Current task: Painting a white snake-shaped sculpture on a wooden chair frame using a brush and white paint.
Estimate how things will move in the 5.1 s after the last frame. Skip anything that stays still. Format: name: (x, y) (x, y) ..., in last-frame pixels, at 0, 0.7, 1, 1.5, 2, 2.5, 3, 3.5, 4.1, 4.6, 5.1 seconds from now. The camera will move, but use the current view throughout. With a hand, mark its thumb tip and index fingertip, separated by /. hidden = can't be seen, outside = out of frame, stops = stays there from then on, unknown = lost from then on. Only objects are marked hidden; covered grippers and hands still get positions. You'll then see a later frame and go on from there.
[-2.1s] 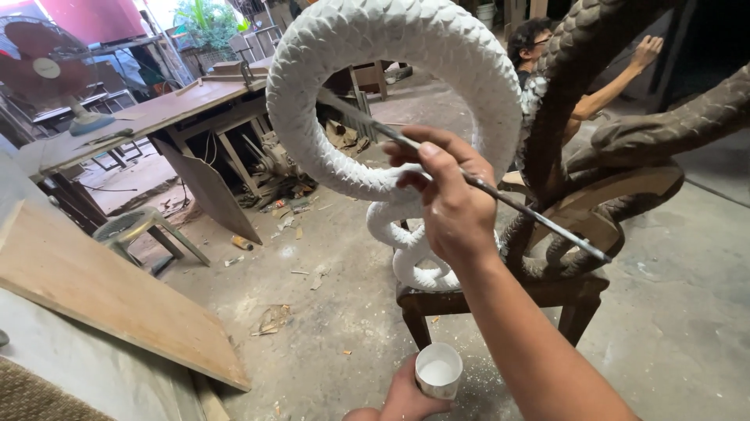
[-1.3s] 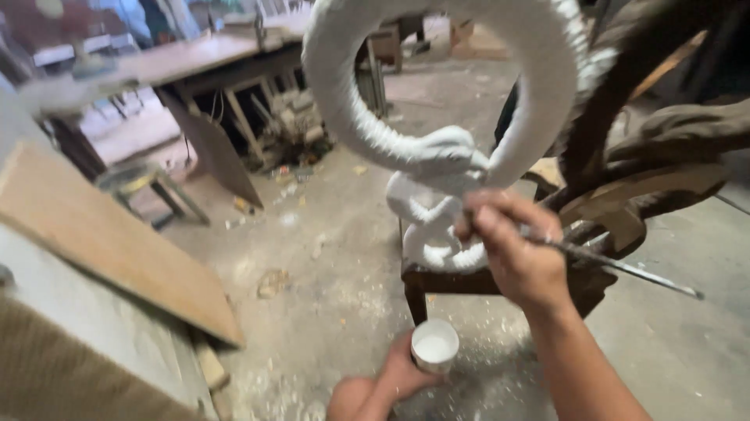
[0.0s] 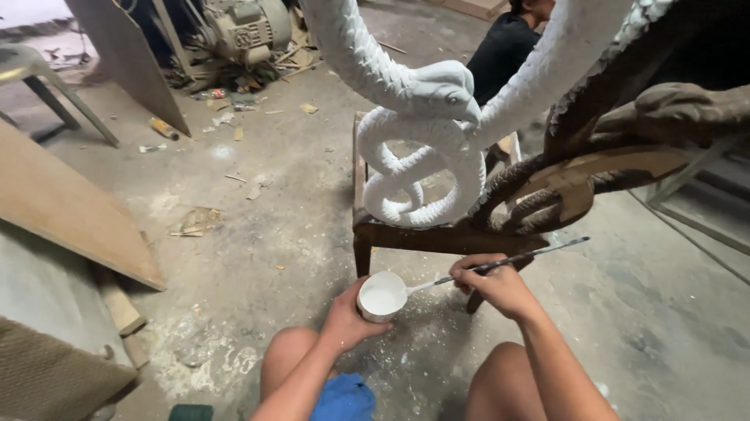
long thin paintbrush: (497, 264) (546, 69) (551, 85) (560, 53) (581, 36) (517, 76) (556, 42) (578, 72) (440, 289) (481, 287) (514, 283)
right hand: (458, 273)/(452, 277) (504, 28)/(482, 7) (466, 46)/(448, 32) (478, 5)/outside outside (460, 36)/(441, 22) (456, 4)/outside (470, 47)/(449, 43) (409, 300)/(406, 301) (434, 297)/(430, 295) (460, 295)/(456, 293)

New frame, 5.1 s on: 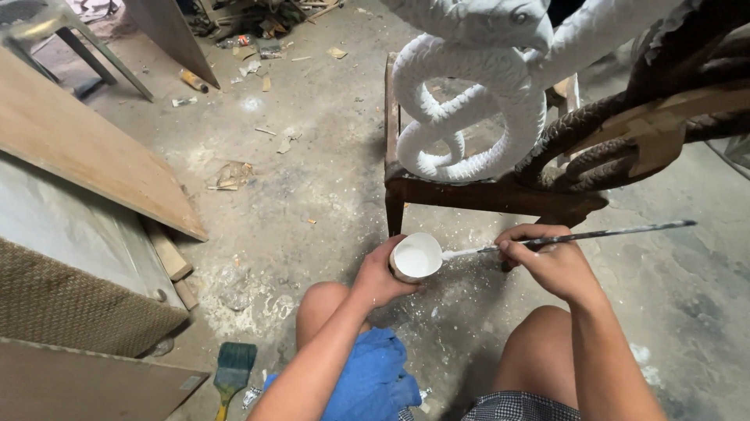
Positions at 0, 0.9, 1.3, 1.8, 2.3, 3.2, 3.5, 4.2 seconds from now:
long thin paintbrush: (568, 237) outside outside outside outside outside outside outside
right hand: (503, 248)/(498, 245) outside outside outside outside outside outside outside

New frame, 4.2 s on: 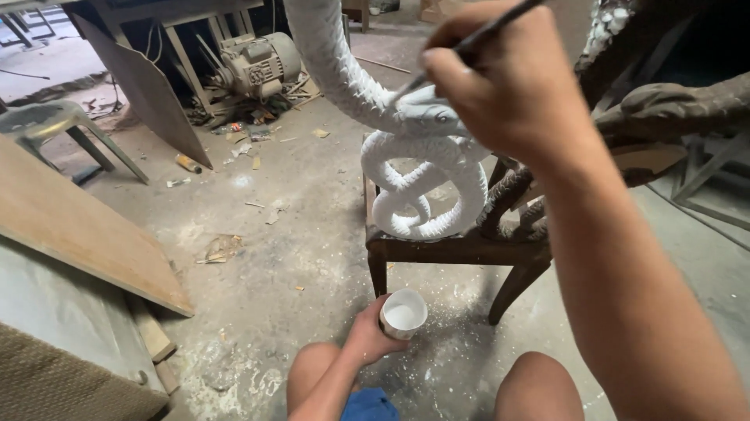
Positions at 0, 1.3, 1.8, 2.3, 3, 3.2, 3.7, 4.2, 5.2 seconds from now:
long thin paintbrush: (486, 33) hidden (520, 69) (574, 99) (536, 23) (604, 42) (621, 100) (654, 131) (570, 108)

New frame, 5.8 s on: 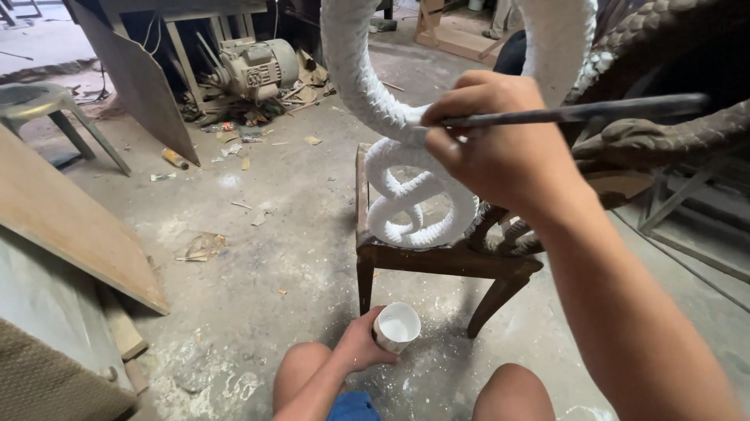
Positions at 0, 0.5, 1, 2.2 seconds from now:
long thin paintbrush: (557, 113) (566, 114) (566, 135) (468, 373)
paper cup of white paint: (396, 326) (395, 327) (394, 327) (436, 355)
left hand: (394, 361)/(393, 314) (392, 364)/(391, 314) (392, 361)/(388, 310) (331, 348)/(319, 319)
right hand: (440, 131)/(429, 120) (458, 128)/(441, 115) (494, 140)/(480, 122) (450, 348)/(426, 339)

